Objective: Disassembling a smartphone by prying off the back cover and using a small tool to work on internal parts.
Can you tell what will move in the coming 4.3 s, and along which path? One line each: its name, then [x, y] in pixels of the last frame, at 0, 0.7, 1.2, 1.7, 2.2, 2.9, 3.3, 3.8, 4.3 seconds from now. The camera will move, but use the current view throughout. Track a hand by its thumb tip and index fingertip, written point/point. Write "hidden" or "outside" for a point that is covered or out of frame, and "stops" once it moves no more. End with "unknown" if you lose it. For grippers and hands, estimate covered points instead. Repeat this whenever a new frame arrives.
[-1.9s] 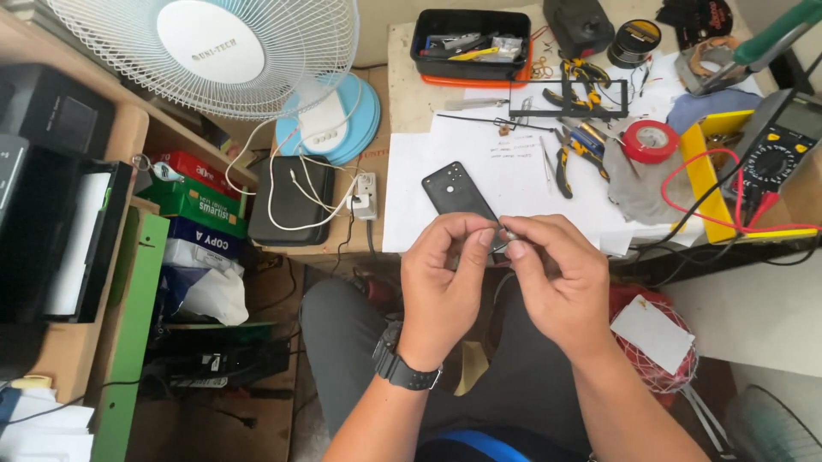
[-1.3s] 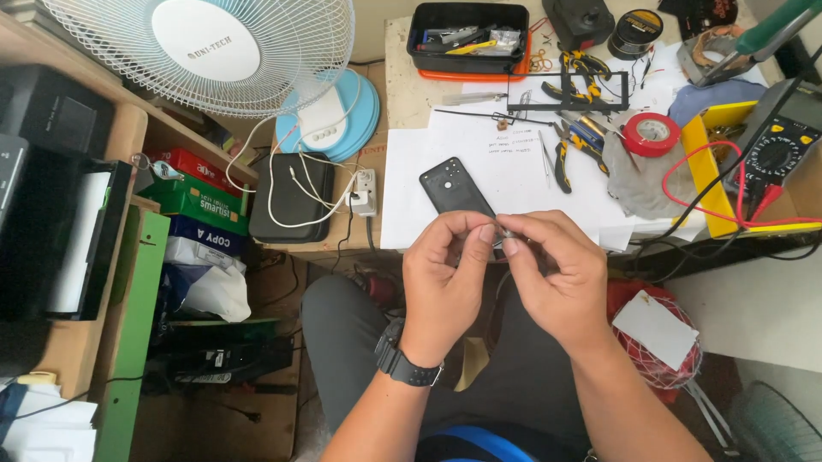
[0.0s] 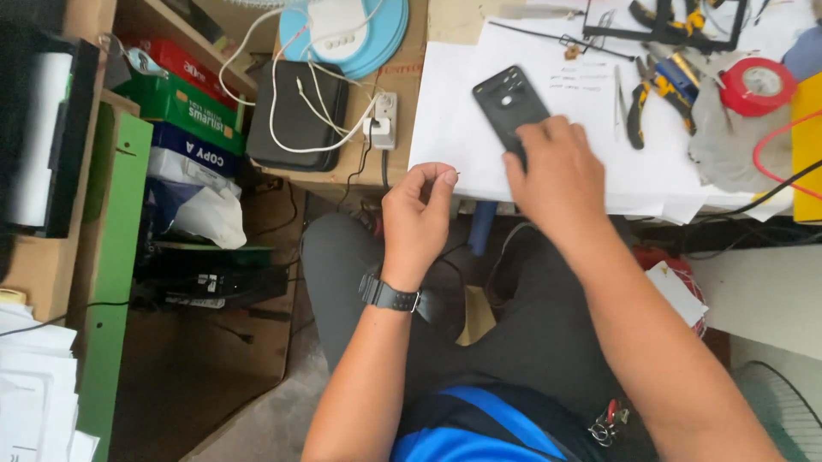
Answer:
black smartphone: [516, 115] [553, 131] stops
tiny phone component: [457, 173] [467, 176] [473, 178] [471, 176] [470, 178] [472, 179] [472, 180] [472, 180] hidden
left hand: [446, 174]/[451, 174] [461, 171]/[462, 170] [465, 178]/[471, 177] [465, 178]/[470, 177] [458, 176]/[462, 174] [456, 201]/[467, 182] [453, 200]/[469, 179] [455, 199]/[470, 181] [460, 196]/[470, 182]
right hand: [510, 159]/[522, 135] [510, 204]/[489, 194] [488, 210]/[488, 203] [486, 206]/[486, 199] [486, 206]/[485, 200] [491, 203]/[491, 195] stops

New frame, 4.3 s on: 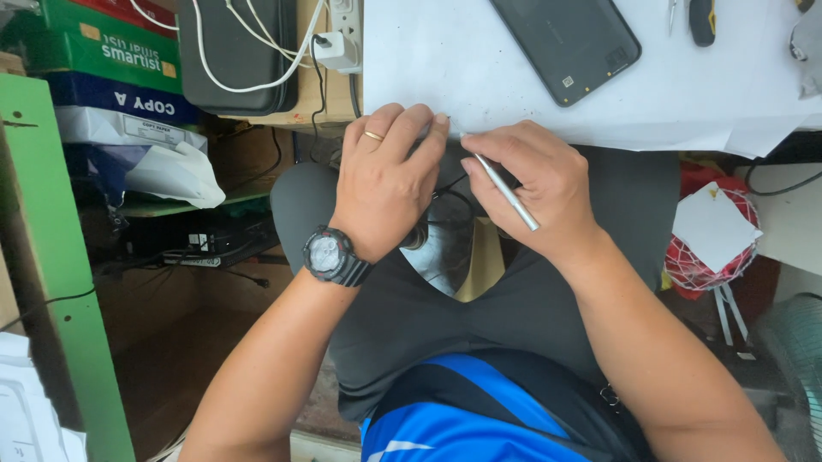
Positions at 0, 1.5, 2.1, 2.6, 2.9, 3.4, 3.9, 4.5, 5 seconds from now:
silver craft knife: [501, 184] [514, 173] [508, 169] stops
right hand: [473, 154]/[463, 144] [483, 150]/[480, 138] [481, 149]/[476, 139] [480, 148]/[475, 138] [486, 144]/[479, 133] stops

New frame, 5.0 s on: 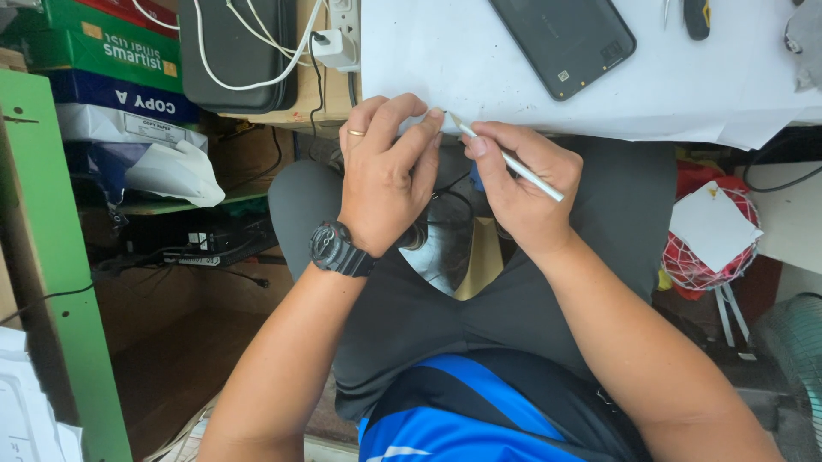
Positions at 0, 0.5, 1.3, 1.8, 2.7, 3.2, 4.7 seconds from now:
left hand: [434, 134]/[440, 120] [436, 135]/[440, 119] [435, 137]/[440, 118] [436, 138]/[440, 116] [439, 159]/[442, 114] [429, 150]/[439, 111] [443, 153]/[440, 114]

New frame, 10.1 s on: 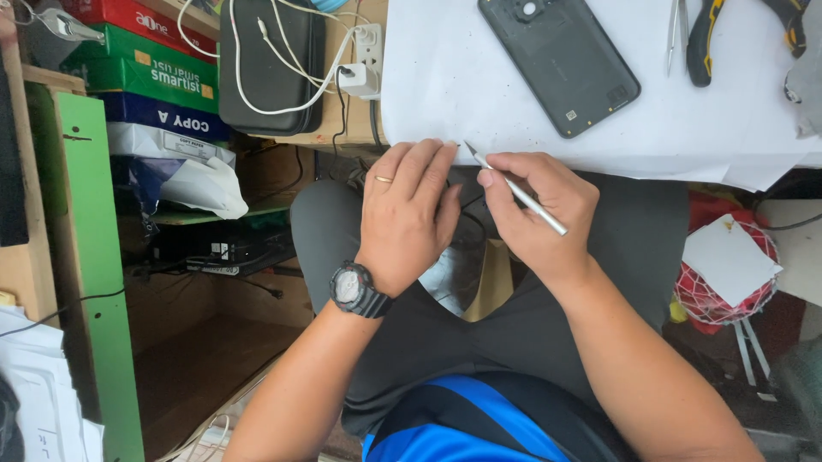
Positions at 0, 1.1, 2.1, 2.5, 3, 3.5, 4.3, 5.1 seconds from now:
silver craft knife: [516, 190] [593, 154] [639, 45] stops
tiny phone component: [459, 145] hidden [513, 148] [526, 161] [547, 164] [544, 169] [540, 166] hidden
left hand: [453, 183]/[450, 145] [452, 147]/[446, 146] [494, 142]/[505, 150] [508, 158]/[518, 168] [519, 148]/[553, 150] [515, 157]/[549, 159] [520, 151]/[534, 166] outside
right hand: [492, 167]/[491, 161] [581, 141]/[571, 110] [555, 150]/[545, 134] [544, 164]/[529, 162] [581, 145]/[570, 140] [564, 159]/[563, 147] [551, 165]/[546, 161] [637, 80]/[628, 78]

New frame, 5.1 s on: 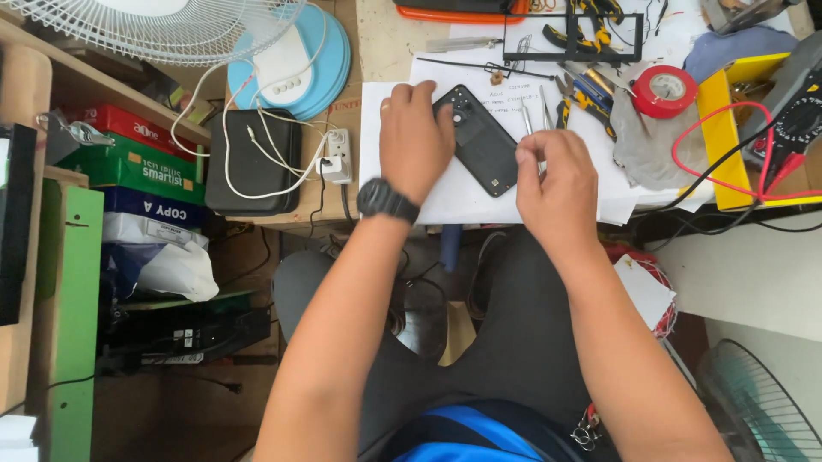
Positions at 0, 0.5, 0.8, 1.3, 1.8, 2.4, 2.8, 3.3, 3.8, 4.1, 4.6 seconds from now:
black smartphone: [478, 140] [467, 155] [438, 189] [405, 243] [413, 257] [422, 260] [425, 264] [428, 266] [438, 268] stops
left hand: [446, 105]/[434, 85] [413, 122]/[409, 132] [373, 163]/[378, 158] [400, 266]/[346, 179] [420, 288]/[390, 200] [446, 300]/[404, 205] [451, 304]/[409, 208] [455, 308]/[412, 210] [452, 304]/[417, 211] [437, 291]/[416, 210] [428, 278]/[417, 207]
right hand: [529, 155]/[524, 154] [516, 145]/[514, 142] [478, 173]/[472, 172] [448, 230]/[439, 231] [442, 235]/[438, 235] [444, 230]/[444, 235] [447, 231]/[447, 238] [450, 232]/[451, 240] [456, 237]/[454, 238] [461, 239]/[454, 240] [463, 235]/[453, 235]

